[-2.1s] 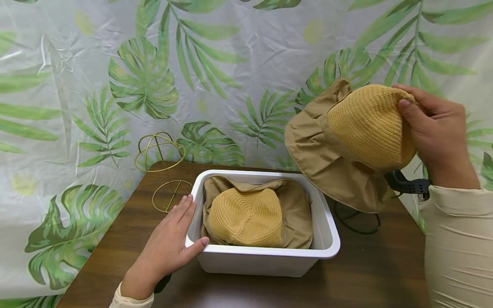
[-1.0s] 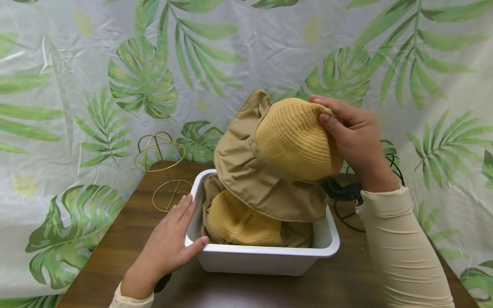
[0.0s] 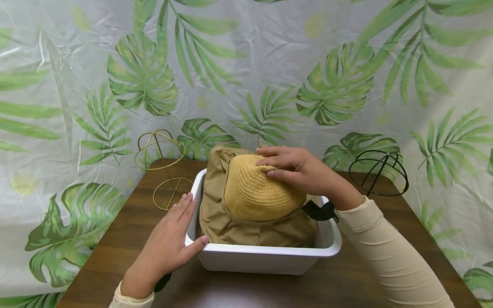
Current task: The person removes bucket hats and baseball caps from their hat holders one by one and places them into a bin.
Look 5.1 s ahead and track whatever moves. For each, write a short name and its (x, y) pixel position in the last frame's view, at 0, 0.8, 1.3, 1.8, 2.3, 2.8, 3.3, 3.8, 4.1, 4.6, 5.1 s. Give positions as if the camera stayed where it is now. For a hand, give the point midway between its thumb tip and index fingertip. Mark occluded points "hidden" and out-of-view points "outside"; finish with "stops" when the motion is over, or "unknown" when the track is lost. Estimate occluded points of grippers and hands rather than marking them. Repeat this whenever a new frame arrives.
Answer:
tan bucket hat with yellow knit crown: (257, 195) (251, 202) (250, 203) (249, 202) (248, 201) (249, 201) (250, 202) (249, 202) (248, 203) (249, 203) (255, 201)
right hand: (266, 170) (255, 201) (246, 199) stops

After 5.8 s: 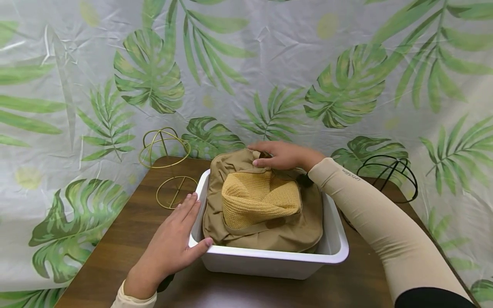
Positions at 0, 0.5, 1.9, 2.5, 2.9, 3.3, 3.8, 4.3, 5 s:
tan bucket hat with yellow knit crown: (260, 202) (261, 201) (258, 213) (255, 213) (256, 216) (254, 216) (254, 220) (253, 224) (257, 220)
right hand: (254, 155) (255, 154) (259, 194) (251, 201) (247, 208) (246, 213) (246, 217) (245, 223) (242, 197)

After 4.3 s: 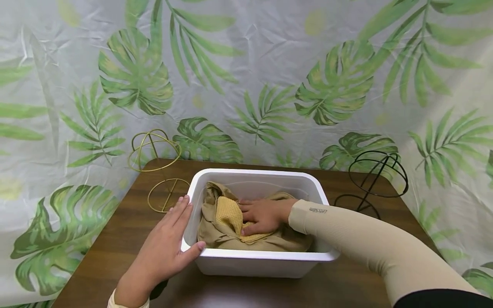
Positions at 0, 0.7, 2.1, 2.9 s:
tan bucket hat with yellow knit crown: (246, 224) (250, 220) (248, 228) (256, 221)
right hand: (239, 223) (234, 198) (226, 215) (248, 183)

